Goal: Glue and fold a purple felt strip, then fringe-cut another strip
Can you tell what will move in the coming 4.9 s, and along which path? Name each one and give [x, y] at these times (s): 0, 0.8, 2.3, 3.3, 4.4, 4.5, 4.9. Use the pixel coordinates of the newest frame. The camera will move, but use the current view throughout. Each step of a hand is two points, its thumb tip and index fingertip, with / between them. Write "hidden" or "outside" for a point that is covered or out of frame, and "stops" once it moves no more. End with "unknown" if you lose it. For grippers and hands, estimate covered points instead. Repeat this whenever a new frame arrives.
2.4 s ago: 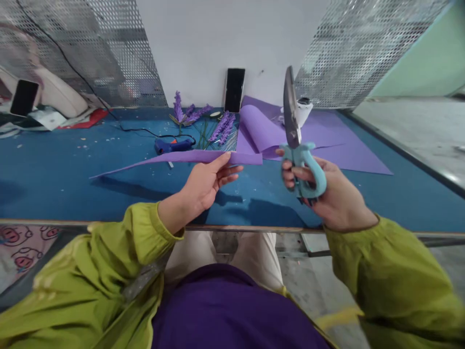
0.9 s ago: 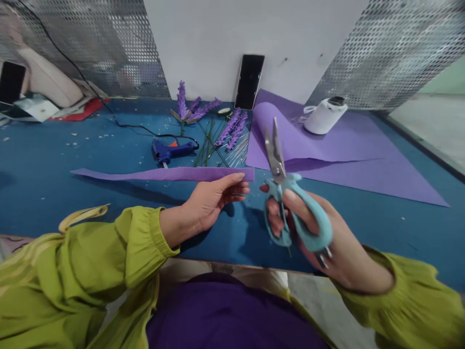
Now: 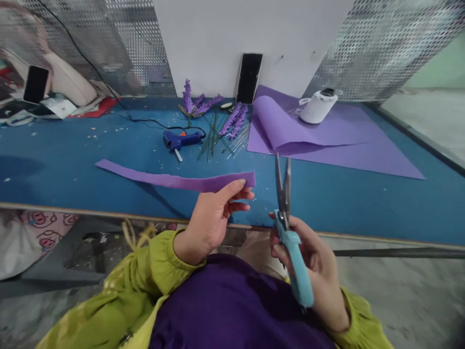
long purple felt strip: [175, 181] [172, 188] stops
light blue handled scissors: [286, 231] [263, 234] [265, 232] stops
left hand: [246, 177]/[246, 182] [252, 194]/[245, 195] [258, 195]/[249, 197] [253, 195]/[247, 196] [255, 196]/[254, 199] stops
right hand: [268, 242]/[273, 218] [255, 249]/[261, 224] [256, 247]/[260, 223] [258, 249]/[260, 223] stops

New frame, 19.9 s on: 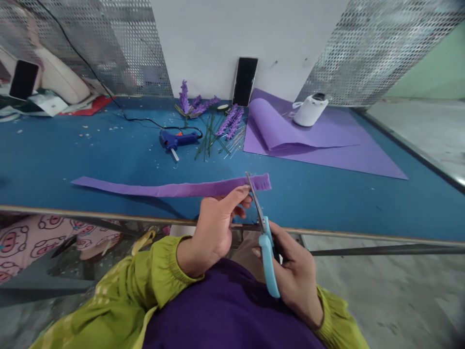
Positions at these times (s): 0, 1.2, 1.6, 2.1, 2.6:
left hand: [253, 187]/[250, 194] [246, 188]/[246, 195] stops
right hand: [255, 249]/[257, 222] [258, 253]/[247, 235] [257, 254]/[249, 231] [252, 253]/[256, 223] [251, 248]/[256, 221]

